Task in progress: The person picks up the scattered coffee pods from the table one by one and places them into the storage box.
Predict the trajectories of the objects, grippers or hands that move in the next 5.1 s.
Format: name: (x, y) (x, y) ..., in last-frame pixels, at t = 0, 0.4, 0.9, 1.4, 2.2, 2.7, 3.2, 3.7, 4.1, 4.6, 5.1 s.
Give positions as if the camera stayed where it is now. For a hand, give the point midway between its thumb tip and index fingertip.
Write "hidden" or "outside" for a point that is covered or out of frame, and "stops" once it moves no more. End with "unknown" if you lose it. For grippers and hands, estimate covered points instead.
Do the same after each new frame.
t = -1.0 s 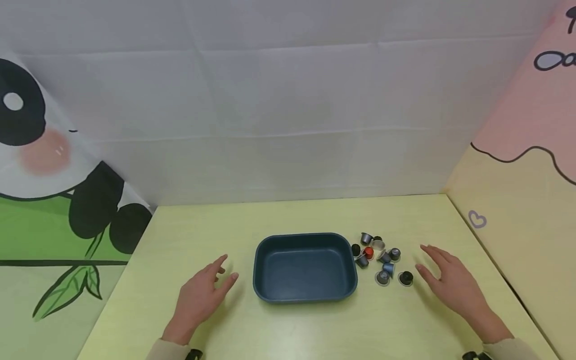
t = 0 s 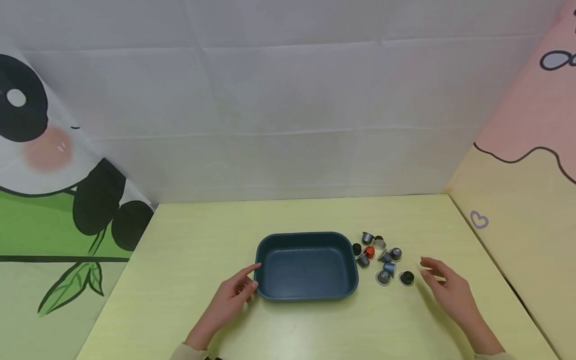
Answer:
black coffee pod: (407, 278) (407, 278) (407, 278) (406, 277) (406, 277) (406, 277) (405, 277) (405, 277) (408, 271) (407, 263) (395, 255)
right hand: (411, 263) (410, 264) (401, 269) (395, 272) (395, 274) (396, 275) (395, 275) (395, 273) (398, 268) (396, 260) (385, 252)

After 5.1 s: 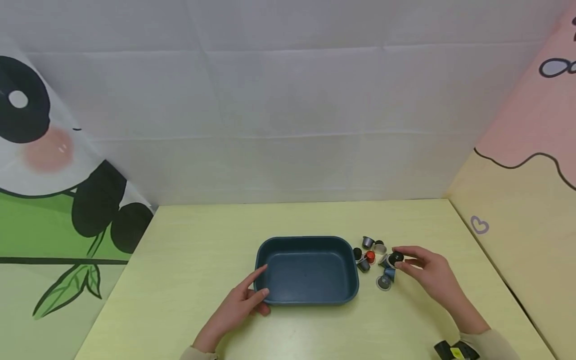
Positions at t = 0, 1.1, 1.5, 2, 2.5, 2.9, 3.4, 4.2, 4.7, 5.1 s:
black coffee pod: (396, 259) (347, 251) (329, 248) (309, 248) (297, 246) (289, 245) (283, 244) (277, 262) (278, 270) (280, 273)
right hand: (385, 256) (337, 249) (320, 246) (298, 246) (287, 245) (280, 243) (275, 242) (269, 258) (268, 266) (269, 266)

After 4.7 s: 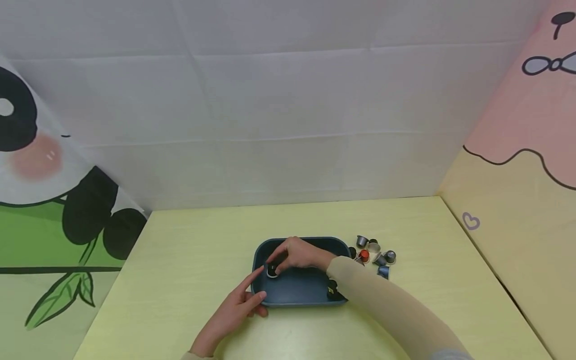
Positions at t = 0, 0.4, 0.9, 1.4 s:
right hand: (263, 267) (264, 267) (265, 265) (271, 255)

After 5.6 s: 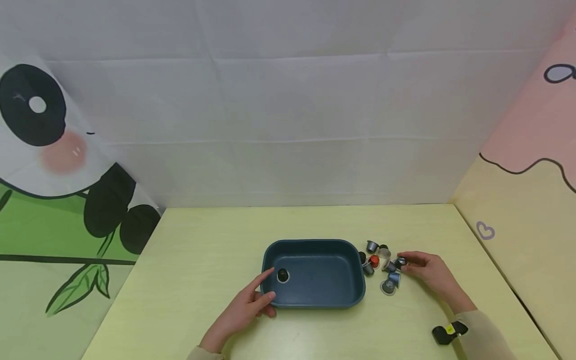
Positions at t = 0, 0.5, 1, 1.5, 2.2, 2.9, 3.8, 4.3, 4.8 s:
metallic gray coffee pod: (400, 263) (402, 259) (391, 250) (374, 240) (338, 231) (316, 230) (301, 234) (294, 250) (296, 265)
right hand: (390, 260) (392, 255) (382, 247) (366, 238) (329, 229) (308, 228) (294, 232) (287, 246) (287, 261)

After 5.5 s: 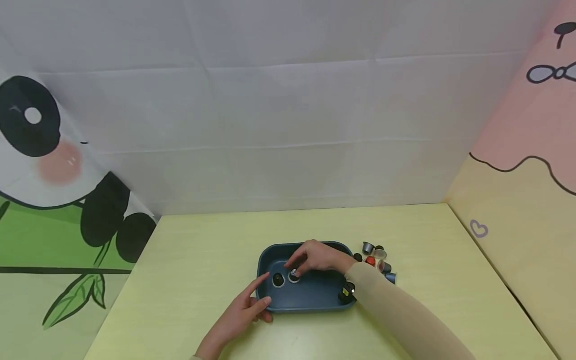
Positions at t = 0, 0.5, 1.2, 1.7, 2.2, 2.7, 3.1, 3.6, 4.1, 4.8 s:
metallic gray coffee pod: (363, 271) (363, 271) (363, 271) (363, 271) (363, 271) (363, 271) (363, 271) (364, 274) (366, 270) (371, 260)
right hand: (283, 271) (281, 265) (294, 248) (324, 240) (348, 246) (351, 253) (356, 263) (353, 276) (356, 273) (361, 261)

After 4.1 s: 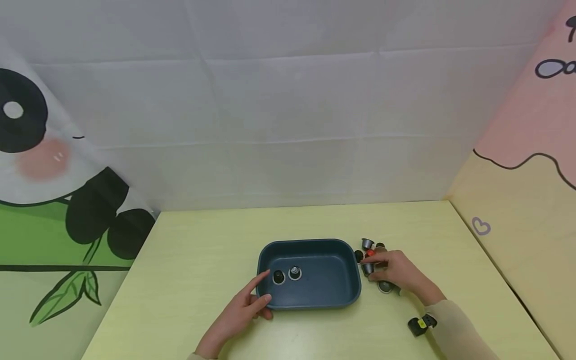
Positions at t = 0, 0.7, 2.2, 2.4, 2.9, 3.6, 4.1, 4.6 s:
metallic gray coffee pod: (367, 268) (373, 258) (338, 246) (333, 243) (316, 240) (299, 241) (295, 240) (291, 248)
right hand: (357, 270) (362, 259) (329, 247) (322, 245) (305, 243) (290, 242) (287, 241) (282, 249)

